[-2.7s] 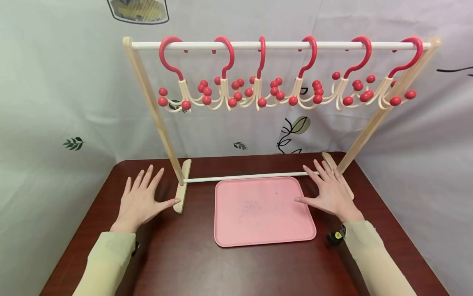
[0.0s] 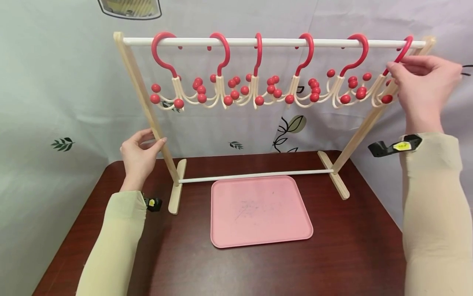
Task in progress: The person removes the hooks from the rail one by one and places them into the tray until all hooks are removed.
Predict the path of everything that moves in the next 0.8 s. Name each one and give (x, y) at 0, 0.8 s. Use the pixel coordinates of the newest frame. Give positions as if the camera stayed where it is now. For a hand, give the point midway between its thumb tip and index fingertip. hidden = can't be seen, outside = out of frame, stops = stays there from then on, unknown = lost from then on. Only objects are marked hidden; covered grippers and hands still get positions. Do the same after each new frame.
right hand: (399, 56) (408, 47)

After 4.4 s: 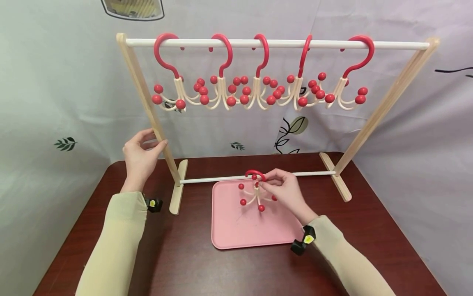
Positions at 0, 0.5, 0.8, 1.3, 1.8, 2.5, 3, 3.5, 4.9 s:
red and cream multi-prong hook: (256, 191) (235, 194) (231, 192) stops
right hand: (259, 182) (236, 187) (232, 184) (232, 185) (236, 175) (296, 125) (365, 75) (369, 60) (373, 47)

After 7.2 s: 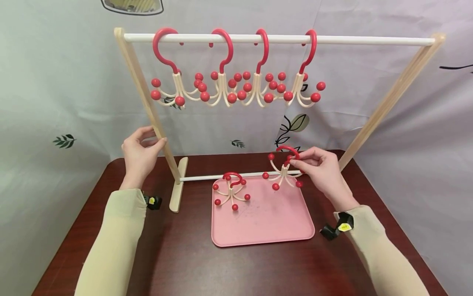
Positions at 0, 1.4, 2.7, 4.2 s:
red and cream multi-prong hook: (285, 169) (261, 193) stops
right hand: (293, 160) (264, 183) (277, 152) (307, 50)

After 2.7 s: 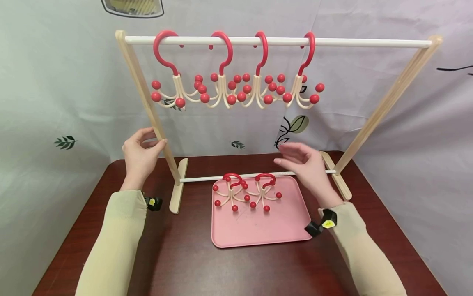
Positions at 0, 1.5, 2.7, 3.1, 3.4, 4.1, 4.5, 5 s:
red and cream multi-prong hook: (298, 82) (297, 82) (311, 72) (320, 71) (322, 81) (316, 119) (312, 139) (306, 166)
right hand: (277, 153) (305, 53) (322, 42) (335, 41) (338, 52) (328, 99) (324, 122) (315, 153)

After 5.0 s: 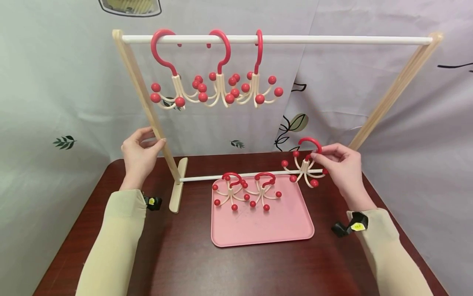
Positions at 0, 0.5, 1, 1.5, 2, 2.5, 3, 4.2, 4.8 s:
red and cream multi-prong hook: (305, 165) (298, 183) (296, 186) (291, 190) (288, 192) stops
right hand: (314, 152) (305, 171) (302, 174) (295, 179) (295, 179) (296, 174) (298, 146) (263, 55) (253, 50)

